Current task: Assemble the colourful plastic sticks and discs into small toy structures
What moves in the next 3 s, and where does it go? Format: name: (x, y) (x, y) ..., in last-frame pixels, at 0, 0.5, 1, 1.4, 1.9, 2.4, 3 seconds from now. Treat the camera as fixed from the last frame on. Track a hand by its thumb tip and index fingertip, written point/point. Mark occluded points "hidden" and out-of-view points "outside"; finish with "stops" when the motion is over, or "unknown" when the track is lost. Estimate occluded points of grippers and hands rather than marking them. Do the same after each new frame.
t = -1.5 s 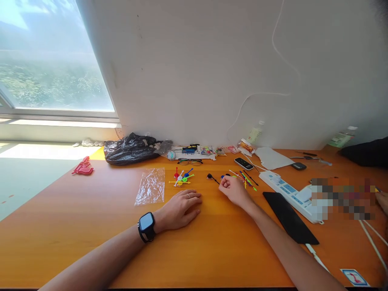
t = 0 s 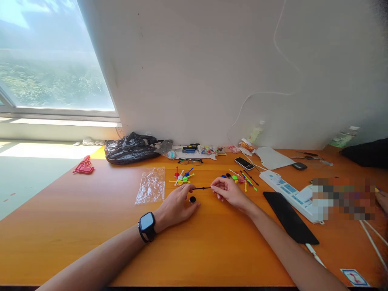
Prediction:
black plastic stick: (203, 188) (199, 194) (202, 196) (197, 198) (196, 199) hidden hidden
left hand: (196, 204)/(196, 191) (196, 203)/(198, 196) (196, 197)/(197, 198) (196, 199)/(199, 201) (193, 203)/(198, 202) (198, 205)/(201, 207) (197, 207)/(198, 212)
right hand: (210, 187)/(213, 188) (205, 194)/(206, 194) (204, 196)/(207, 196) (201, 199)/(203, 200) (201, 202)/(203, 203) stops

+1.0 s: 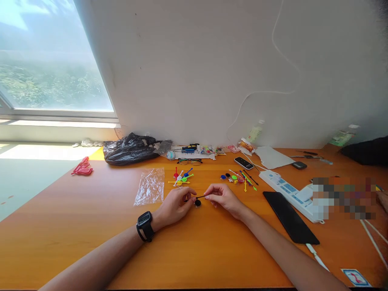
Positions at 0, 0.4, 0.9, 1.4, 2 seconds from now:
left hand: (195, 198)/(196, 198) (195, 200)/(198, 202) (193, 203)/(197, 203) (197, 206)/(200, 207) (196, 208)/(198, 212)
right hand: (203, 197)/(206, 197) (200, 199)/(202, 200) (200, 203)/(203, 203) stops

